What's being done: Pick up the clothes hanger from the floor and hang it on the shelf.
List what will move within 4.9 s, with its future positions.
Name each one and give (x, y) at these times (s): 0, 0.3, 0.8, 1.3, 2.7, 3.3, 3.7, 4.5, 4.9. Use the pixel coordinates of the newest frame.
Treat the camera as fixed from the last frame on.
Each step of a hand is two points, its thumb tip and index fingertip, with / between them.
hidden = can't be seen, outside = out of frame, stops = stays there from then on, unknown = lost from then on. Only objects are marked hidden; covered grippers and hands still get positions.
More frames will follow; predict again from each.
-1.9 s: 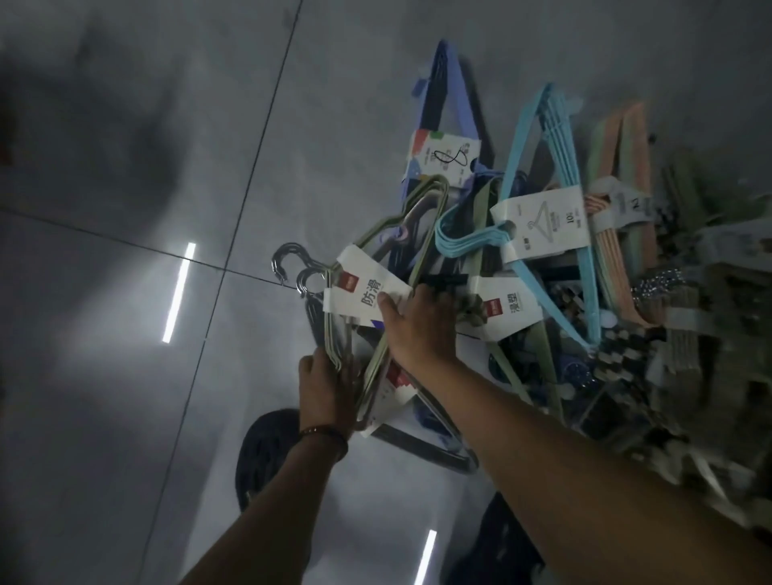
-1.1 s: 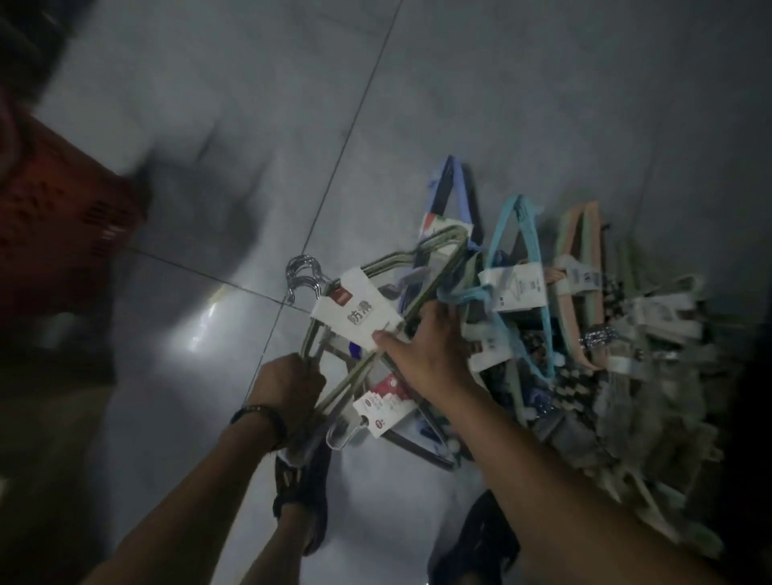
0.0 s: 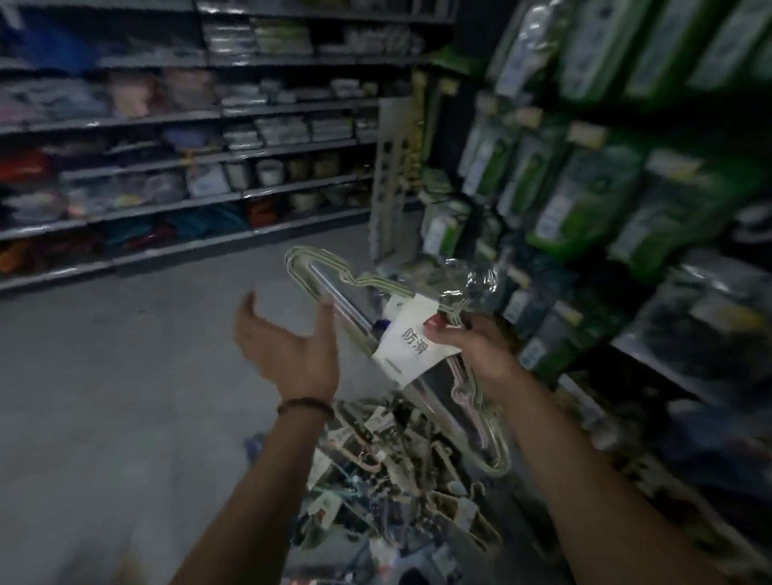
olive green hanger pack: (408, 347) (542, 394) outside hidden hidden hidden hidden hidden hidden
pastel pink and blue hanger pack: (396, 340) (538, 393) outside hidden hidden hidden hidden hidden hidden
left hand: (330, 298)/(267, 290) (542, 368)/(523, 355) outside unknown
right hand: (422, 331)/(425, 321) (565, 398)/(559, 390) unknown

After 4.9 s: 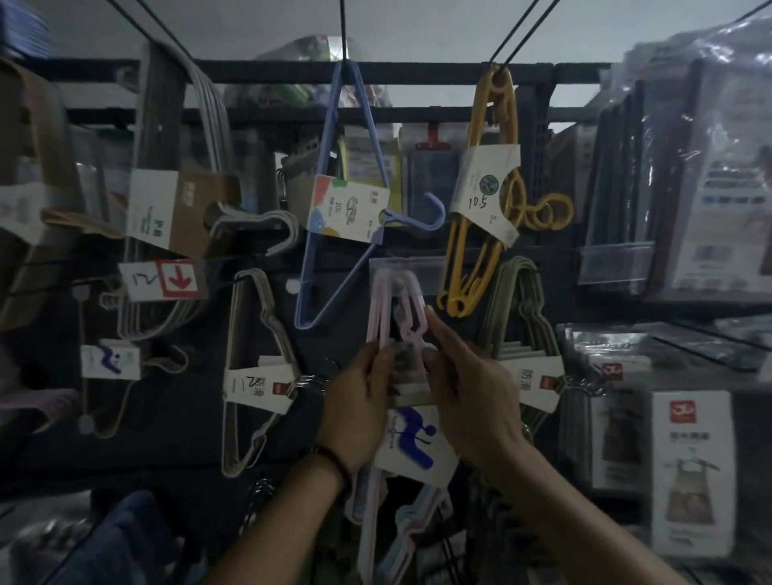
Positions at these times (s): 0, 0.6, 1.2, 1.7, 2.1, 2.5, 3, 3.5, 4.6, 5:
pastel pink and blue hanger pack: (404, 428) (395, 410) (349, 505) hidden hidden hidden hidden hidden hidden hidden
left hand: (384, 349)/(404, 353) (369, 399)/(376, 367) outside unknown
right hand: (434, 350)/(435, 304) (426, 364)/(426, 315) outside unknown

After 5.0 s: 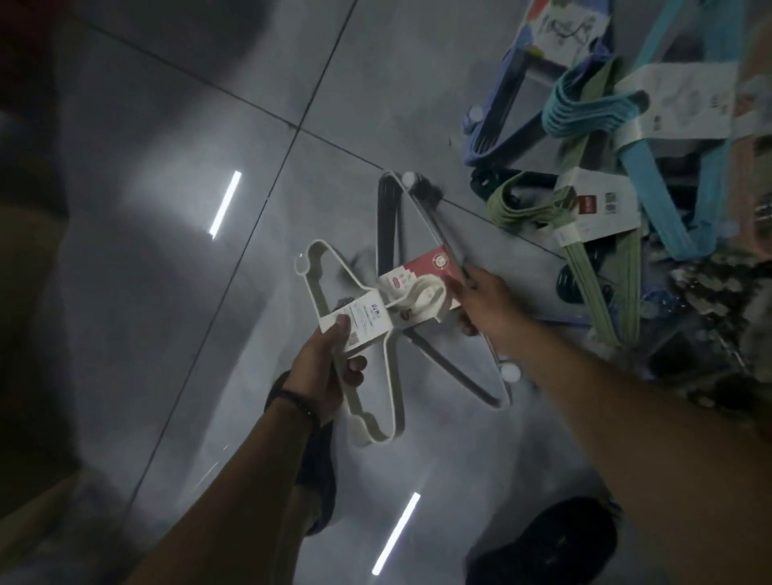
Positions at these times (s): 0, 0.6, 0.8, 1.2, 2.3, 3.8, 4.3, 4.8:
small white hanger pack: (356, 328) (439, 339) (463, 322) (427, 326) (457, 436) hidden hidden hidden
gray hanger pack with red and white label: (428, 287) (438, 287) (443, 286) (429, 303) (604, 368) hidden hidden hidden
left hand: (348, 322)/(360, 315) (442, 325)/(453, 348) (428, 333)/(440, 345) (427, 346)/(415, 333) (533, 486)/(505, 348) unknown
right hand: (441, 277)/(447, 287) (456, 300)/(437, 305) (472, 294)/(454, 300) (433, 301)/(452, 299) (591, 487)/(685, 104) unknown

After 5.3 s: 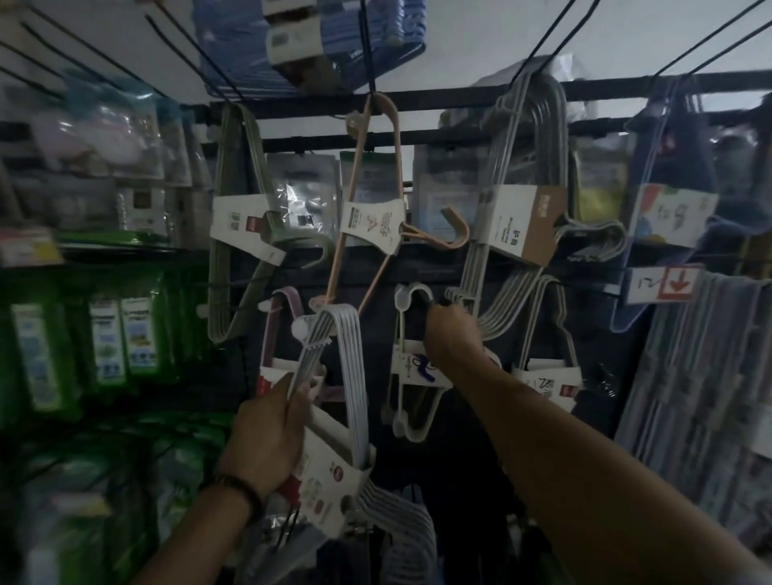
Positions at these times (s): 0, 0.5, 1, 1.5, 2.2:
gray hanger pack with red and white label: (323, 458) (267, 462) (228, 448) (272, 400) (267, 399)
left hand: (301, 386)/(314, 384) (237, 392)/(253, 401) (214, 378)/(231, 372) (289, 418)/(261, 370) outside
right hand: (444, 328)/(439, 330) (316, 336)/(330, 354) (239, 366)/(257, 303) (292, 353)/(302, 307) (235, 512)/(239, 511)

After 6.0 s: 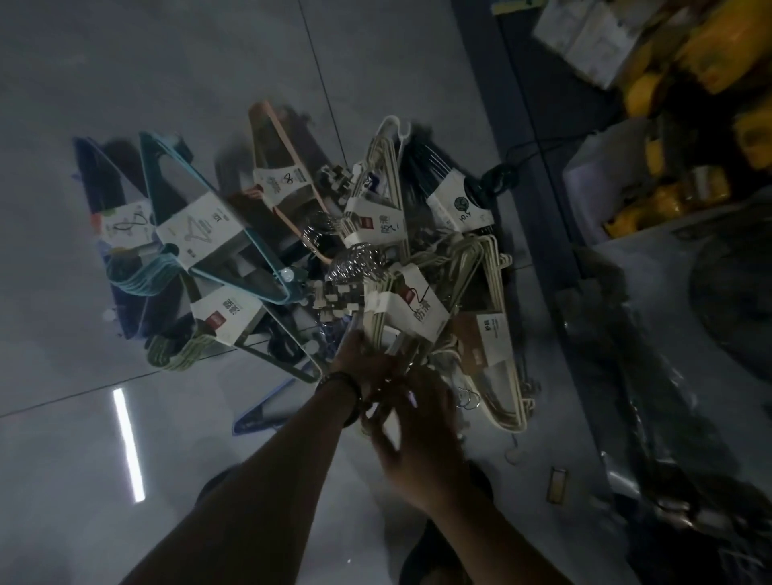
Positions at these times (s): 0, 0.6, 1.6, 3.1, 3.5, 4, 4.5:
olive green hanger pack with marked label: (404, 308) outside hidden hidden hidden hidden hidden

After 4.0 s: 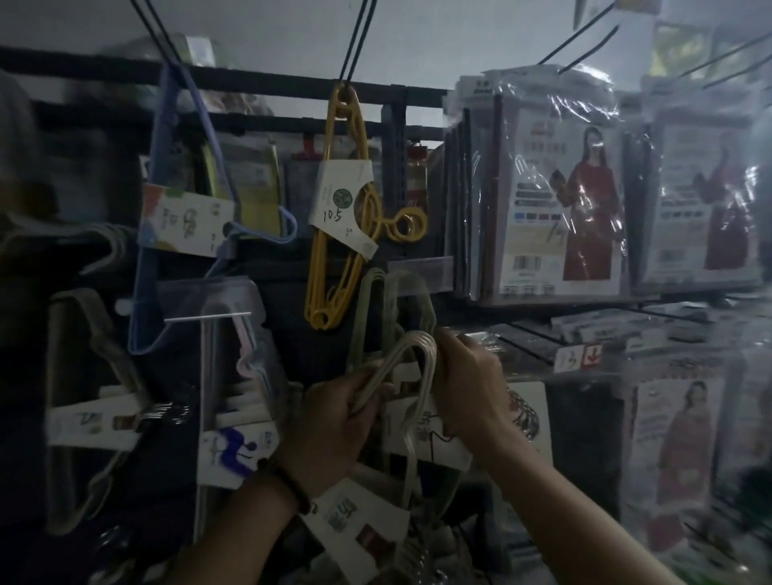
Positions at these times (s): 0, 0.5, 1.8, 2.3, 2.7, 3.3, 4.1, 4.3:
olive green hanger pack with marked label: (420, 416) (386, 387) (252, 420) (252, 420) (252, 420) hidden hidden hidden
beige hanger pack: (359, 507) (304, 520) outside outside (8, 460) (30, 428) hidden hidden
left hand: (385, 382)/(401, 369) (306, 392)/(320, 374) outside outside (11, 482)/outside (24, 461)/(9, 389) unknown
right hand: (431, 347)/(429, 347) (404, 332)/(404, 341) outside outside (64, 379)/(66, 351) (74, 392)/(84, 378) unknown

